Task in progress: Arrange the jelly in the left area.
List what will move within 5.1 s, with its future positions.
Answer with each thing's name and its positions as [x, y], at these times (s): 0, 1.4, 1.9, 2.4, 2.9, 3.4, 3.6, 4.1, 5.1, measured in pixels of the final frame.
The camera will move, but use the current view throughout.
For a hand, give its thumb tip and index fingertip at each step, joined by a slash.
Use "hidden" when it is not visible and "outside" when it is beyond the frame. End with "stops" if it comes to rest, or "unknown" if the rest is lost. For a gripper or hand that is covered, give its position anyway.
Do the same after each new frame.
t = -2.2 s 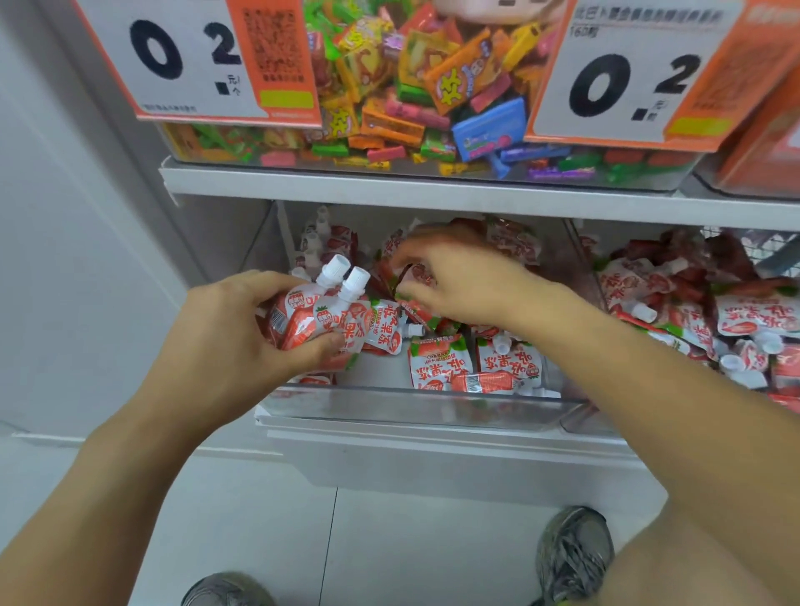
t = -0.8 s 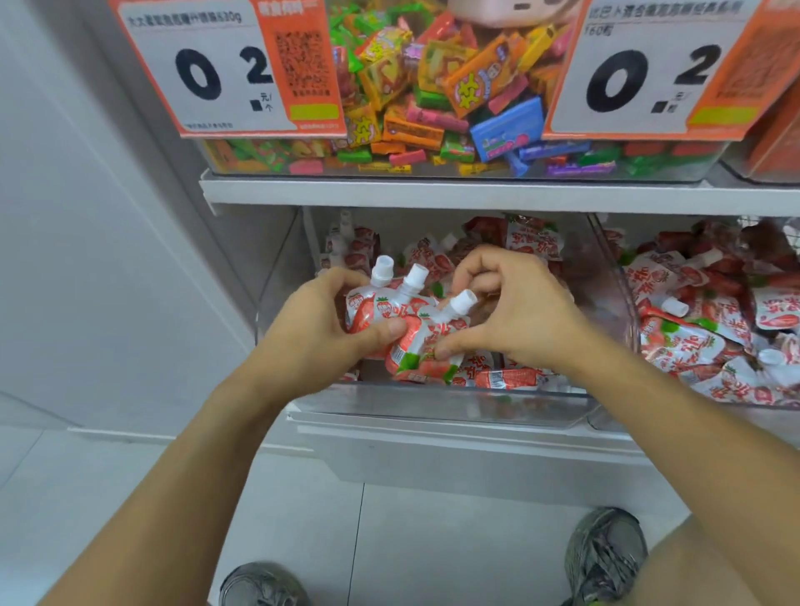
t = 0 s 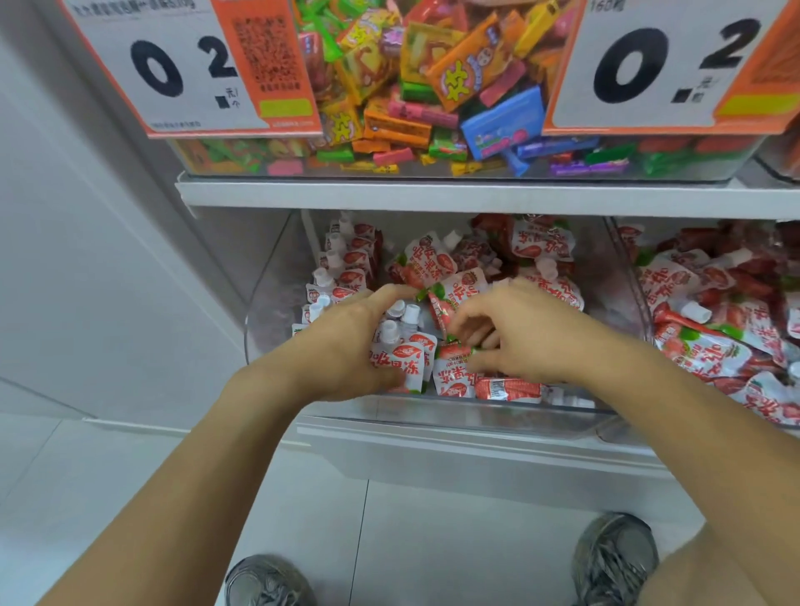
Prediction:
pair of red and white jelly pouches: [410, 345] [413, 350] [422, 361] [412, 348] [412, 348] [420, 355] [389, 349] [399, 352] [404, 353]
red and white jelly pouch: [398, 366] [400, 372] [406, 379] [393, 385] stops
red and white jelly pouch: [456, 371] [497, 289] [474, 305] [416, 318] [413, 321] [401, 313] [396, 309] [401, 314] [401, 321]
red and white jelly pouch: [459, 297] [459, 297] [459, 297] [459, 297] [459, 297] [459, 297] [459, 297] [459, 297] [431, 287]
left hand: [413, 375]/[420, 294] [407, 362]/[428, 326] [421, 365]/[420, 339] [407, 345]/[411, 312] [389, 318]/[408, 299] [403, 318]/[415, 304] [388, 302]/[398, 281] [422, 331]/[410, 289] [396, 336]/[414, 299]
right hand: [460, 368]/[448, 339] [465, 321]/[466, 270] [463, 306]/[485, 282] [415, 324]/[421, 306] [427, 374]/[433, 359] [426, 336]/[437, 352] [389, 372]/[384, 354] [434, 313]/[435, 309] [440, 274]/[444, 258]

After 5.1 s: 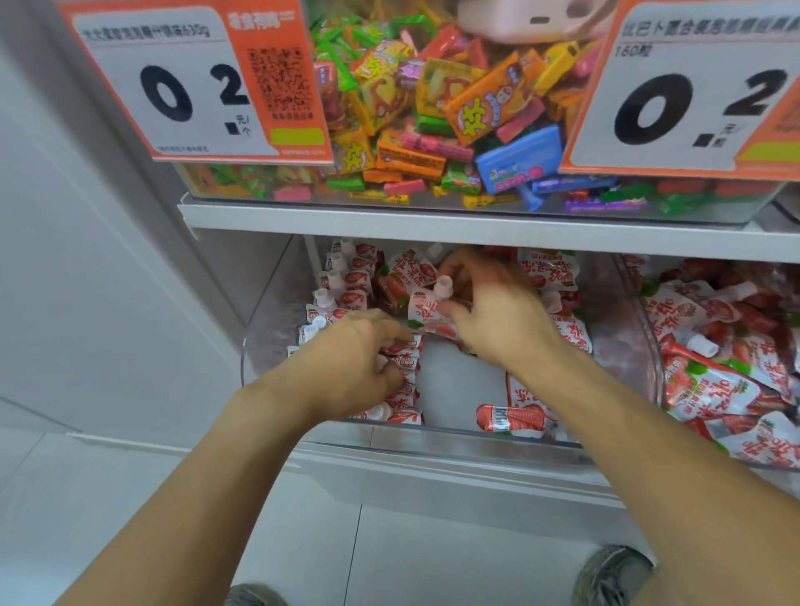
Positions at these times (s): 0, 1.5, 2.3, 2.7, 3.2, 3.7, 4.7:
red and white jelly pouch: [434, 312] [398, 331] [395, 319] stops
red and white jelly pouch: [408, 275] hidden [413, 288] [415, 282] [389, 273] [396, 290] [400, 290]
red and white jelly pouch: [464, 275] [464, 275] [464, 275] [464, 275] hidden hidden [418, 253]
left hand: [397, 361]/[416, 323] [410, 358]/[398, 292] unknown
right hand: [443, 299]/[447, 283] [399, 308]/[392, 294] [422, 291]/[400, 258] [407, 267]/[410, 261] [380, 262]/[399, 256] [414, 276]/[414, 277] [433, 275]/[406, 237]

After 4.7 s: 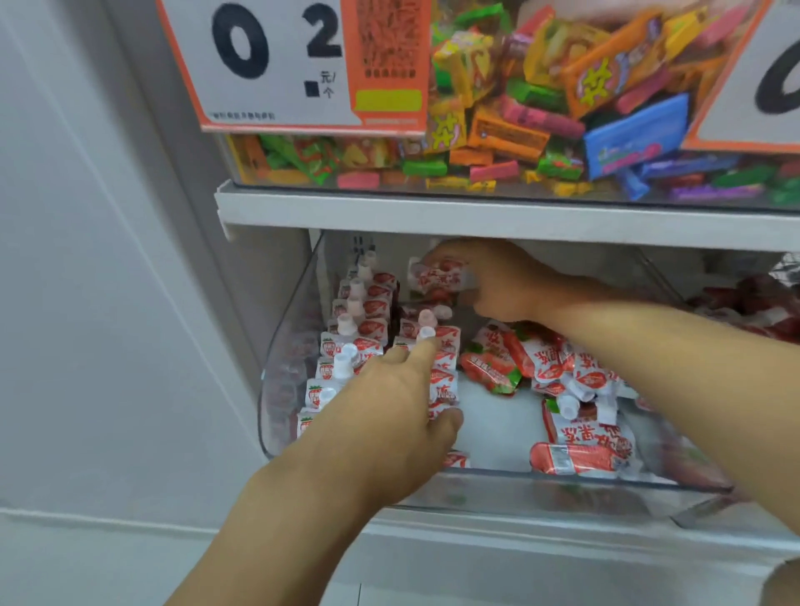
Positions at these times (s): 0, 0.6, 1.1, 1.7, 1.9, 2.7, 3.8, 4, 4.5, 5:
red and white jelly pouch: [440, 277] [422, 296] stops
red and white jelly pouch: [538, 356] [538, 356] [538, 356] [538, 356] [538, 356] [529, 357] [432, 277] [428, 280] [424, 277] [421, 281]
left hand: [463, 395]/[445, 312] [461, 390]/[445, 307] [463, 386]/[446, 306] [464, 393]/[443, 303] [465, 407]/[443, 308] [503, 377]/[480, 304] [460, 379]/[445, 314] [462, 373]/[446, 318] stops
right hand: [456, 300]/[427, 261] [431, 303]/[419, 295] [412, 308]/[417, 297] [397, 278]/[406, 282] [413, 264]/[419, 276] [538, 378]/[506, 333] [448, 273]/[443, 266] [440, 275]/[429, 268] [442, 269]/[436, 268] [447, 283]/[434, 276]

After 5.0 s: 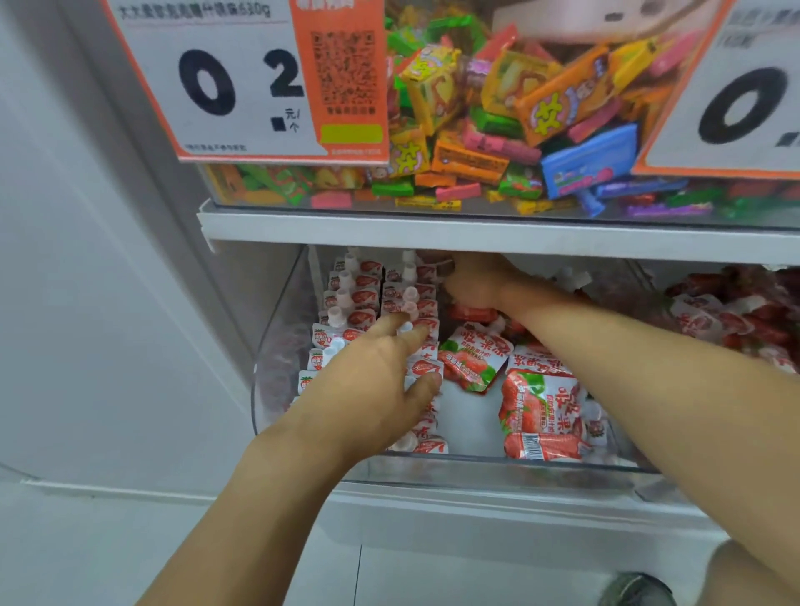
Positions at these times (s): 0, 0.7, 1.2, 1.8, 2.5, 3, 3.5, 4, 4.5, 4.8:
red and white jelly pouch: [542, 446] [545, 443] [536, 435] [528, 370] [492, 354] [481, 367] [466, 349] [470, 338] [498, 347] [542, 370]
red and white jelly pouch: [538, 400] [535, 387] [589, 340] [678, 332] [530, 358] [480, 374] [465, 356] [467, 345] [497, 361] [540, 390]
red and white jelly pouch: [567, 417] [567, 417] [567, 417] [567, 417] [567, 417] [567, 417] [571, 408] [562, 417] [583, 452] [582, 453]
left hand: [443, 365]/[433, 309] [560, 448]/[540, 415] [554, 449]/[500, 431] [527, 377]/[537, 351] [540, 344]/[520, 341] [525, 396]/[482, 331] [503, 362]/[452, 328] [506, 348]/[454, 313] [535, 374]/[486, 322] [574, 404]/[545, 347]
right hand: [438, 275]/[426, 266] [518, 420]/[522, 366] [583, 350]/[590, 302] [695, 344]/[704, 298] [545, 373]/[562, 356] [583, 433]/[526, 388] [580, 417]/[552, 391] [557, 406]/[516, 373] [659, 430]/[576, 445] [645, 373]/[622, 356]

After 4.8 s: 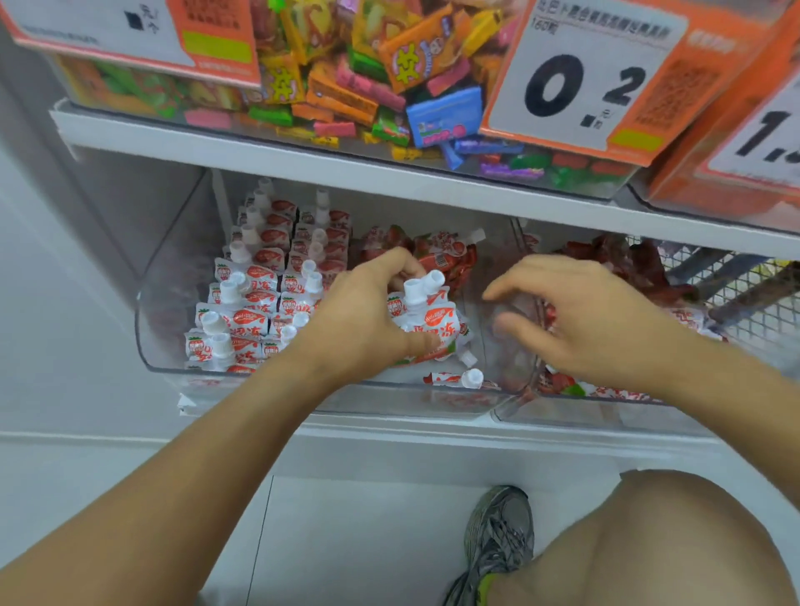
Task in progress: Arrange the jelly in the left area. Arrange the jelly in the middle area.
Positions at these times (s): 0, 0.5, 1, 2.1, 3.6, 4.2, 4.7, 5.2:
red and white jelly pouch: [431, 312] [451, 348] [454, 357] stops
red and white jelly pouch: [422, 327] [427, 348] [384, 353] [384, 365] [384, 365] [384, 365] [383, 355] [442, 308]
red and white jelly pouch: [444, 321] [444, 321] [444, 321] [454, 338] [469, 332] [483, 335] [481, 310] hidden
left hand: [444, 338]/[427, 289] [440, 365]/[462, 321] [421, 369]/[407, 350] [437, 299]/[445, 300] [437, 351]/[474, 327] [441, 333]/[464, 335] [388, 379]/[414, 346] [461, 309]/[436, 283]
right hand: [503, 314]/[489, 300] [496, 323]/[509, 305] [473, 328]/[470, 321] [451, 353]/[462, 364] [537, 362]/[536, 315] [538, 363]/[535, 315] [536, 365]/[531, 316] [447, 334]/[459, 281]

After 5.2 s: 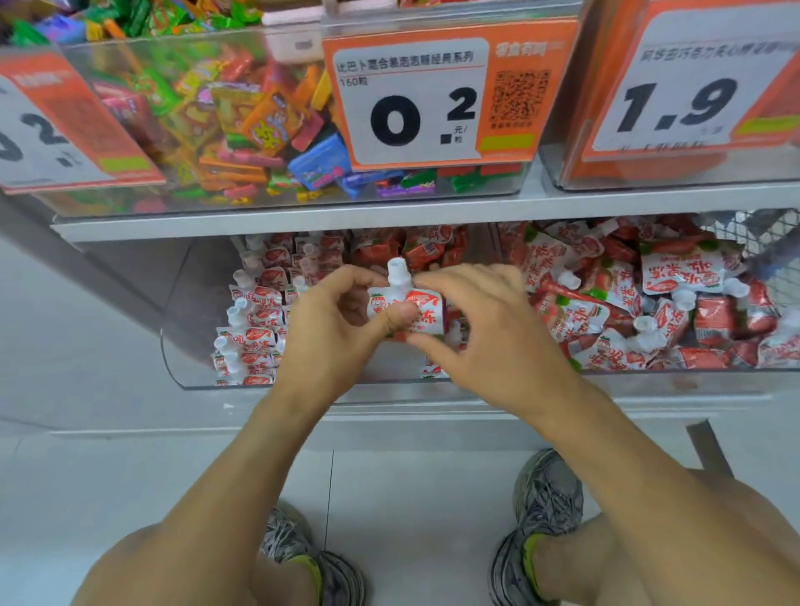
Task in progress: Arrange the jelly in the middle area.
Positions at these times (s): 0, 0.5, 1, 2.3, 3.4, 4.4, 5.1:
red and white jelly pouch: [406, 309] [432, 289] [436, 302] [440, 315] [436, 325] [450, 329] [450, 329]
red and white jelly pouch: [381, 284] [376, 286] [371, 288] [351, 290] [412, 298] [450, 303] [454, 311]
left hand: [416, 311]/[393, 289] [411, 293]/[415, 267] [367, 288]/[345, 308] [356, 294]/[345, 300] [412, 296]/[409, 282] [434, 310]/[456, 283] [407, 313]/[392, 271]
right hand: [408, 335]/[414, 283] [428, 300]/[433, 265] [452, 329]/[425, 288] [434, 345]/[435, 294] [415, 347]/[425, 320] [489, 314]/[501, 271] [487, 309]/[498, 255]

